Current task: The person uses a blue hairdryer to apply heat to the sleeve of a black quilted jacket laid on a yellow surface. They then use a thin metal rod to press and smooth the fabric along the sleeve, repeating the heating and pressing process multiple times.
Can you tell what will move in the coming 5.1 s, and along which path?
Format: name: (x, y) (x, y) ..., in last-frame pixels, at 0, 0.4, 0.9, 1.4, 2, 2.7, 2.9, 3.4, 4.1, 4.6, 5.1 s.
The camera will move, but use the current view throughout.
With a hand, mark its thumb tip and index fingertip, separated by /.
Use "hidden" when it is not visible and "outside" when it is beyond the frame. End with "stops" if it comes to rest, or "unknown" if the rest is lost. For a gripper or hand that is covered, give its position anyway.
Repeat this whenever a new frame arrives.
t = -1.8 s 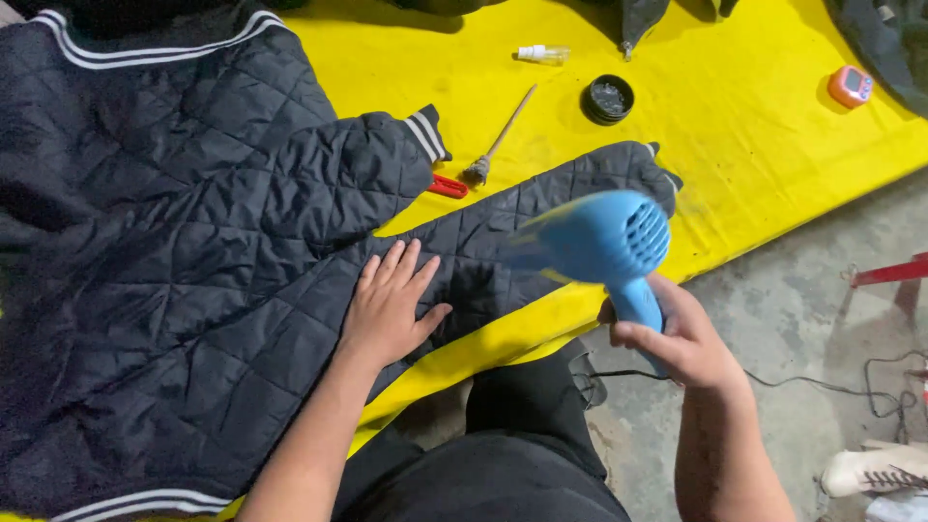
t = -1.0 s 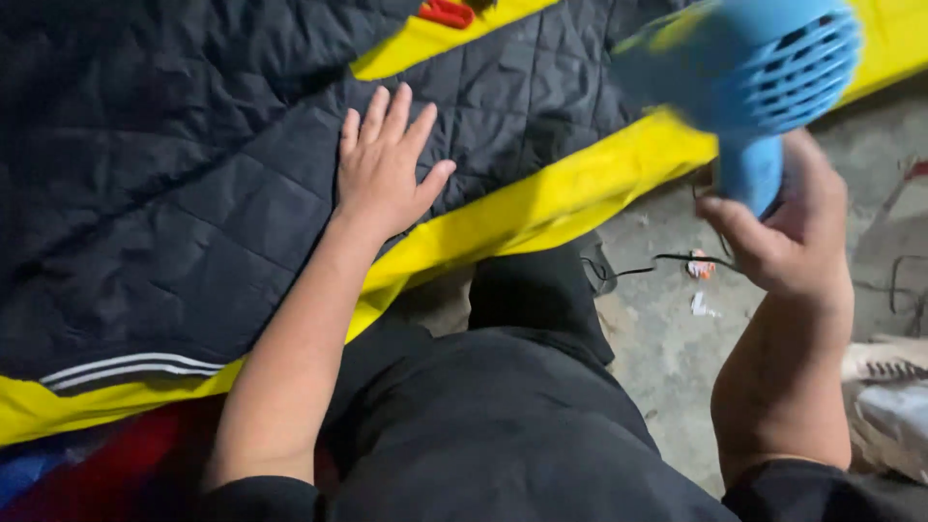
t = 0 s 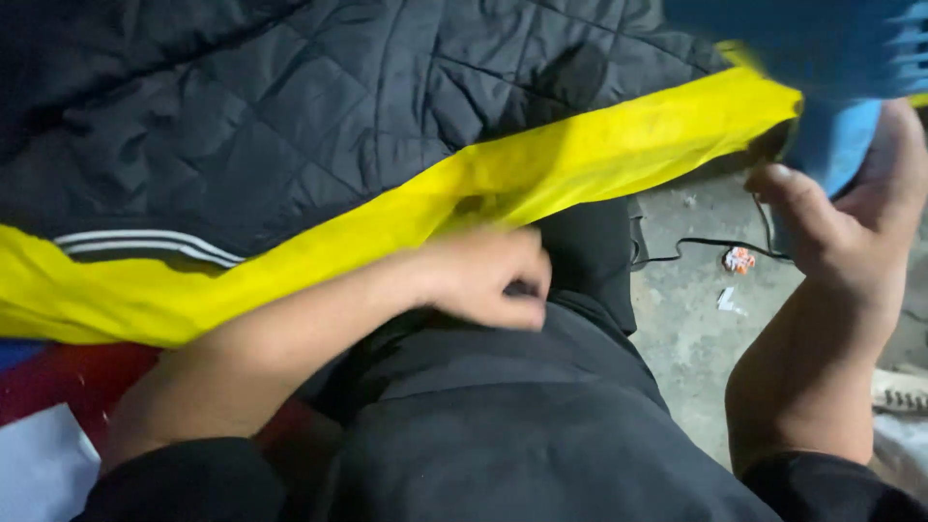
blue hairdryer: (826, 58) (846, 44) outside (917, 46) outside (689, 46) outside outside outside outside outside
left hand: (537, 272)/(538, 263) (446, 260)/(449, 241) (411, 230)/(419, 216) (430, 236)/(439, 221) (525, 245)/(540, 203) (474, 119)/(464, 45) (475, 116)/(467, 47) (466, 101)/(462, 51) (475, 114)/(467, 45) (587, 117)/(589, 21) (544, 101)/(540, 5)
right hand: (764, 173)/(817, 116) (793, 170)/(827, 123) (859, 138)/(855, 98) (866, 159)/(894, 92) (831, 156)/(902, 121) (680, 188)/(689, 152) (715, 125)/(749, 99) (693, 132)/(712, 92) (694, 132)/(728, 104) (815, 109)/(876, 74) (920, 73)/outside

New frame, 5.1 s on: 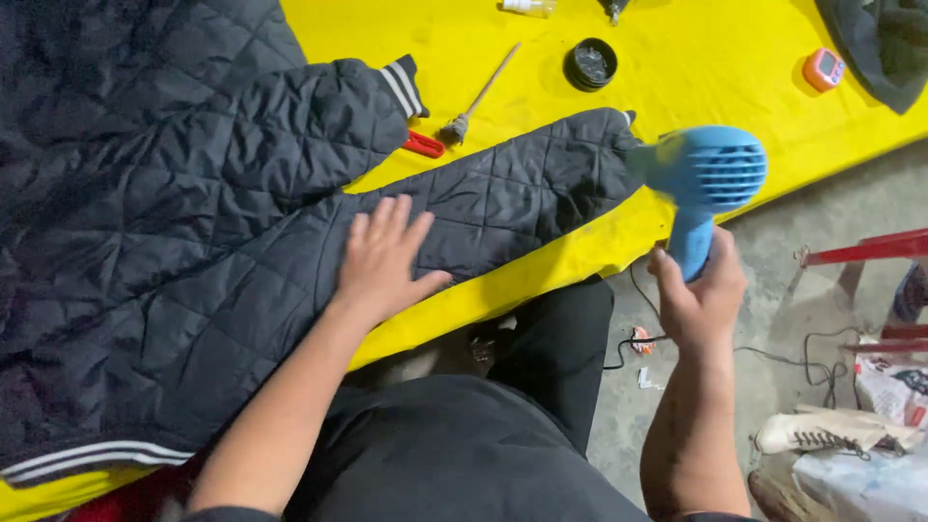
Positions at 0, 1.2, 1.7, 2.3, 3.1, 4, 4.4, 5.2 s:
blue hairdryer: (702, 178) (537, 283) (534, 222) (544, 198) (587, 178) (486, 188) (543, 192) (601, 211)
left hand: (445, 276)/(431, 215) (374, 250)/(357, 203) (340, 229)/(334, 196) (308, 208)/(317, 190) (317, 211)/(321, 197) (247, 197)/(296, 186) (306, 204)/(318, 193) (340, 221)/(339, 205)
right hand: (653, 254)/(680, 233) (570, 345)/(566, 324) (548, 303)/(555, 266) (541, 286)/(556, 251) (580, 271)/(595, 243) (488, 283)/(495, 237) (530, 284)/(551, 244) (586, 299)/(604, 244)

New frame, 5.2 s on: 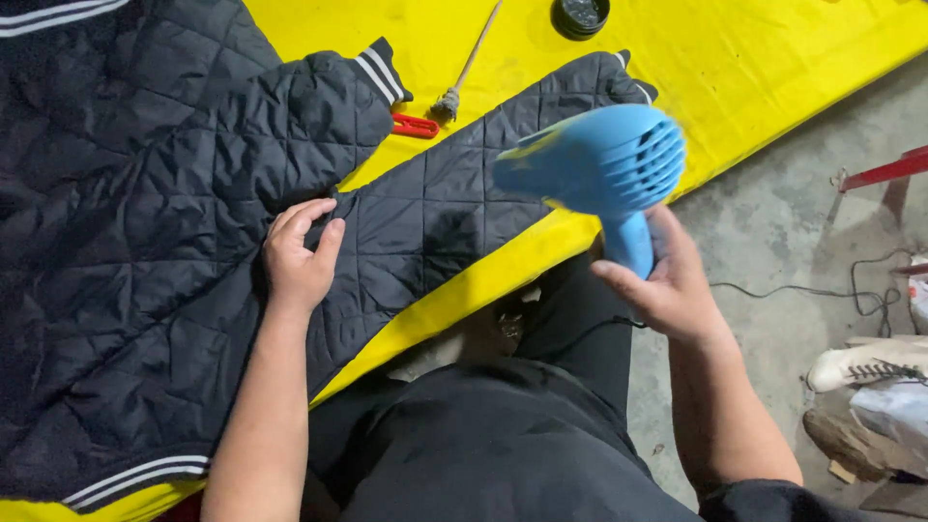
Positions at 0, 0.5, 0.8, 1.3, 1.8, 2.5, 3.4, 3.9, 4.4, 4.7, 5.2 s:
blue hairdryer: (603, 171) (763, 51) (730, 40) (674, 47) stops
black quilted jacket: (167, 225) (167, 225) (167, 225) (167, 225) (157, 258) (156, 256) (167, 251) stops
left hand: (338, 223)/(334, 206) (341, 225)/(337, 210) (338, 227)/(334, 212) (351, 233)/(344, 212) (355, 268)/(330, 215) (353, 288)/(302, 232) (346, 287)/(299, 238) (342, 282)/(301, 239) (342, 281)/(305, 236) (339, 285)/(304, 238) (334, 284)/(302, 239)
right hand: (597, 268)/(611, 206) (710, 138)/(740, 122) (695, 100)/(736, 88) (647, 85)/(689, 54) (479, 184)/(488, 119) (507, 149)/(536, 104) (509, 197)/(545, 145) (445, 263)/(449, 198) (396, 235)/(412, 183) (385, 245)/(396, 185) (423, 195)/(427, 146)

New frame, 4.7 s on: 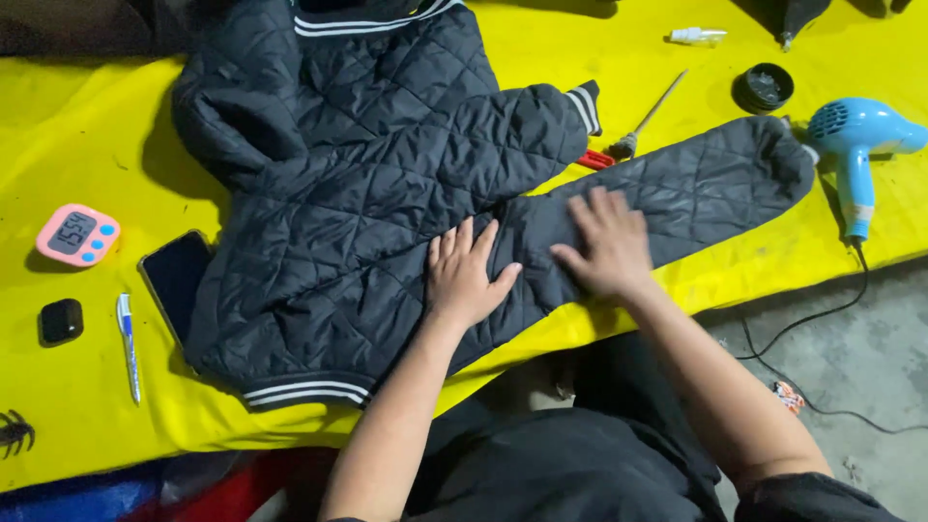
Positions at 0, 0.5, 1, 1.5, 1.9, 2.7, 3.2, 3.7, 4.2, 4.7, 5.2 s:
black quilted jacket: (377, 210) (377, 210) (377, 210) (375, 205) (398, 200) (408, 194) (408, 194) (414, 190) (410, 192) (444, 185) (378, 216)
left hand: (516, 271)/(493, 226) (512, 269)/(492, 226) (513, 264)/(490, 222) (535, 206)/(498, 186) (547, 211)/(507, 197) (586, 258)/(573, 209) (597, 259)/(577, 212) (595, 265)/(577, 218) (595, 272)/(572, 228) (599, 276)/(582, 221) (592, 309)/(574, 255)
right hand: (556, 249)/(579, 200) (595, 215)/(612, 172) (621, 199)/(669, 163) (612, 227)/(634, 180) (627, 211)/(654, 160) (574, 219)/(596, 164) (639, 206)/(669, 161) (719, 161)/(767, 121) (624, 241)/(622, 212) (847, 180)/(908, 145) (599, 251)/(606, 193)

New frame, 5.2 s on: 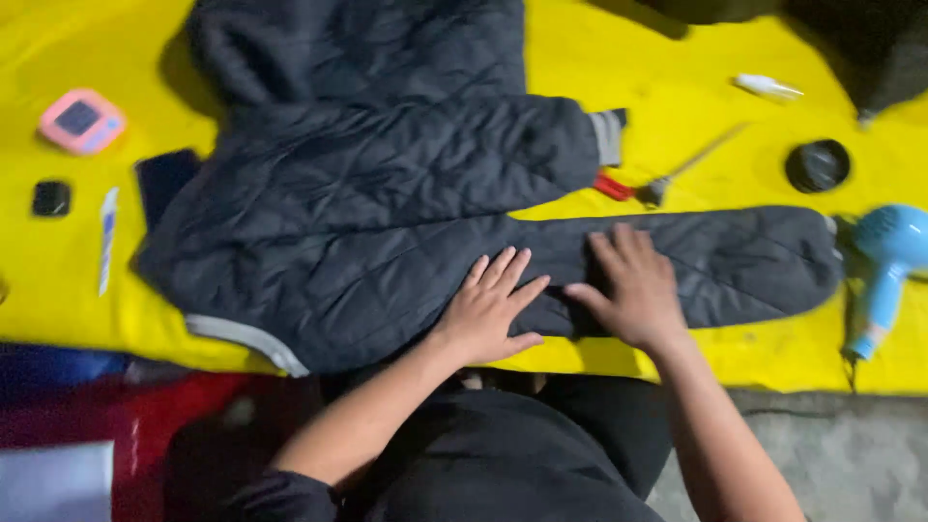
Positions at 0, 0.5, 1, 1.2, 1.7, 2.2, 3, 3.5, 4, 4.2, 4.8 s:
thin metal rod with wrapped tip: (695, 160) (695, 160) (695, 160) (695, 160) (695, 160) (695, 160) (784, 149) (927, 135) outside (774, 141) (767, 193)
left hand: (541, 339)/(543, 279) (516, 338)/(514, 272) (475, 346)/(470, 285) (478, 345)/(475, 287) (480, 345)/(475, 287) (483, 318)/(473, 240) (498, 259)/(473, 216) (491, 259)/(469, 218) (488, 258)/(464, 220) (491, 257)/(467, 218) (530, 274)/(521, 220)
right hand: (569, 284)/(597, 226) (559, 269)/(595, 214) (569, 266)/(611, 210) (542, 282)/(570, 227) (557, 258)/(603, 201) (580, 268)/(617, 221) (711, 177)/(730, 163) (878, 135)/(883, 123) (838, 143)/(919, 94) (689, 186)/(769, 136) (666, 220)/(682, 218)

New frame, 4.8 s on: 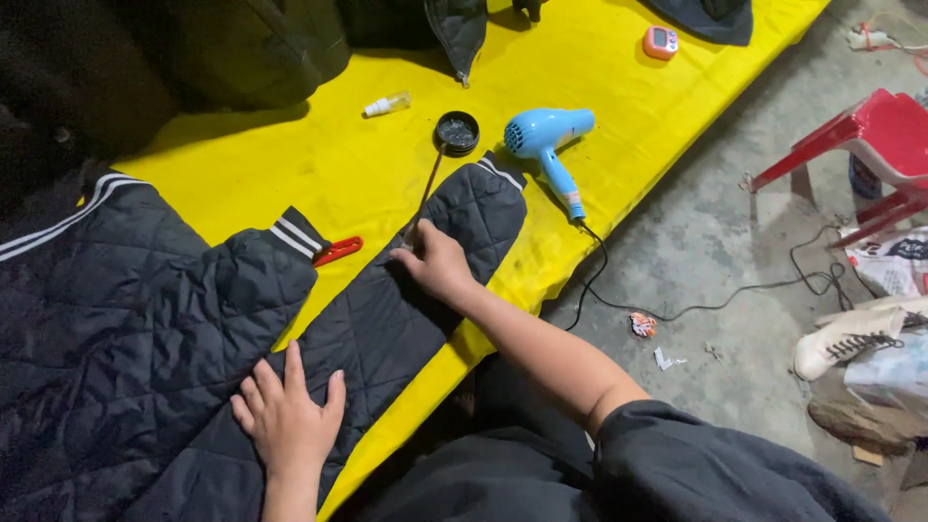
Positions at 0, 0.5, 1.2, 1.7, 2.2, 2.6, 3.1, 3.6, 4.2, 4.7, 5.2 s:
thin metal rod with wrapped tip: (428, 188) (417, 238) (395, 254) (378, 344) (332, 360) (313, 346) (297, 333) (302, 323) (322, 333) (329, 323) (370, 286)
left hand: (337, 378)/(292, 346) (336, 383)/(308, 347) (335, 379)/(307, 345) (314, 389)/(307, 353) (301, 390)/(299, 351) (286, 384)/(290, 353) (279, 385)/(289, 352) (278, 383)/(283, 352) (277, 384)/(280, 351) (282, 383)/(281, 351) (295, 382)/(281, 352)
right hand: (390, 255)/(401, 243) (392, 270)/(406, 262) (365, 296)/(378, 283) (338, 384)/(343, 375) (312, 406)/(316, 394) (309, 414)/(314, 407) (292, 401)/(296, 397) (280, 389)/(290, 382) (287, 384)/(292, 374) (292, 400)/(301, 389) (334, 338)/(340, 335)

